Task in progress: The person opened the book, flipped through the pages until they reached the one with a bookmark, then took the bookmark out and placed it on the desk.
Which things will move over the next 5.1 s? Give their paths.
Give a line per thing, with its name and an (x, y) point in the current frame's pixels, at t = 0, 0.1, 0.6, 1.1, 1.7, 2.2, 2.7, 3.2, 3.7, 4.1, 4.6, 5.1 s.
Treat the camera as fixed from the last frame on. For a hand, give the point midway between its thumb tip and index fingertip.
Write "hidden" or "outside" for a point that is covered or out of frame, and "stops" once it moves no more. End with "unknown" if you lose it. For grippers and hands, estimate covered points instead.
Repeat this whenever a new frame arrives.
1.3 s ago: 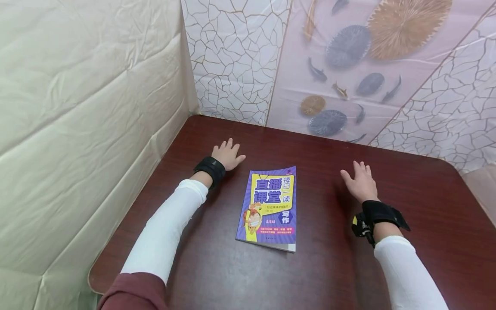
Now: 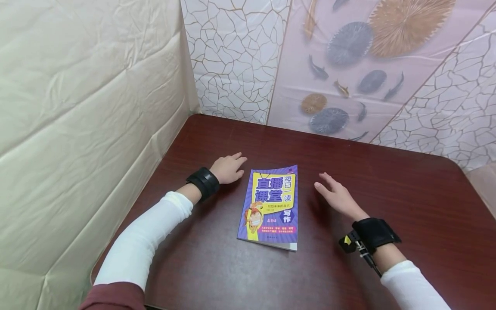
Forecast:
purple paperback book: (270, 208) (270, 208) (270, 208) (270, 208) (270, 207) (270, 206) (277, 209) (290, 206) (289, 205) (288, 205) (287, 204) (278, 200)
left hand: (250, 165) (250, 166) (252, 171) (254, 177) (258, 188) (260, 196) (270, 202) (280, 202) (278, 198) (270, 182) (269, 177) (266, 185)
right hand: (321, 178) (320, 179) (312, 184) (304, 191) (297, 196) (296, 198) (304, 200) (314, 194) (311, 192) (299, 195) (279, 205) (268, 215)

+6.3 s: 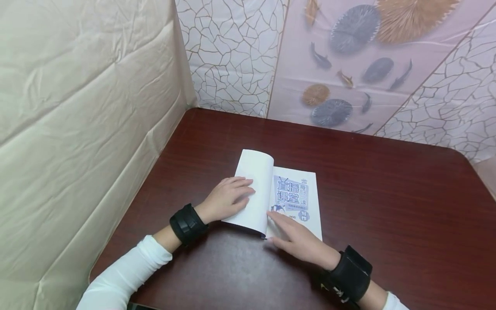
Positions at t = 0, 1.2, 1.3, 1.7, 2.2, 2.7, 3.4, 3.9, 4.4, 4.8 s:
right hand: (272, 224) (290, 232) (290, 232) (290, 231) (291, 232) (292, 235) (299, 240) (299, 240) (304, 240) (307, 235)

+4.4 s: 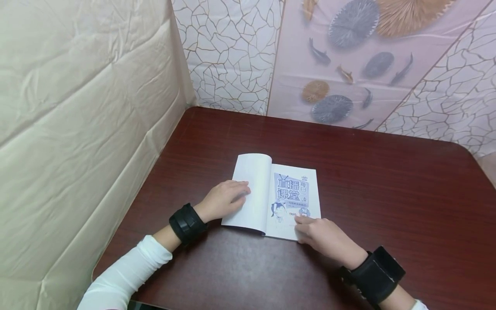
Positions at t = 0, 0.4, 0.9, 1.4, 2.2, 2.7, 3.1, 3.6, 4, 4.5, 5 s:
right hand: (304, 237) (307, 232) (313, 227) (312, 234) (317, 230) (318, 207) (290, 216) (271, 224) (268, 228) (285, 225) (301, 232)

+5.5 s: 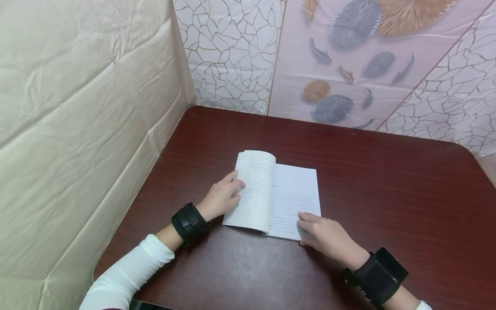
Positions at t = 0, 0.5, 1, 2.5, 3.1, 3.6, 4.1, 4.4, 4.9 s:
left hand: (247, 191) (255, 191) (255, 194) (260, 181) (254, 175) (256, 186) (255, 193) (254, 193) (249, 191)
right hand: (303, 231) (303, 231) (306, 230) (287, 220) (271, 228) (272, 232) (284, 231) (292, 229) (300, 229)

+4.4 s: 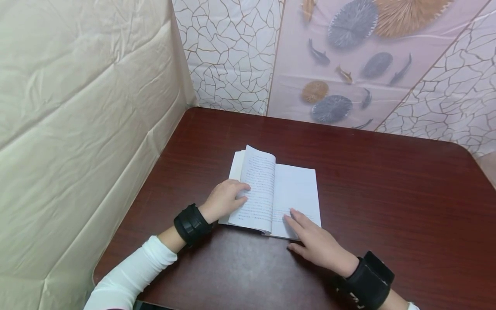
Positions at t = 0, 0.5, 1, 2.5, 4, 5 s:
right hand: (291, 229) (299, 228) (301, 229) (306, 207) (270, 231) (296, 226)

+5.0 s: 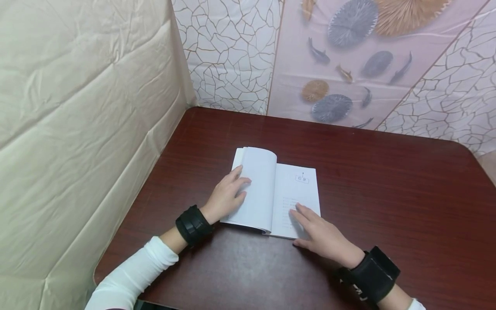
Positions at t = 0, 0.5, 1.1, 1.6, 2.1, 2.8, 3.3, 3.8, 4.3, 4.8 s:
right hand: (297, 226) (300, 227) (301, 227) (303, 228) (305, 228) (307, 232) (311, 236) (311, 233) (321, 204) (294, 207)

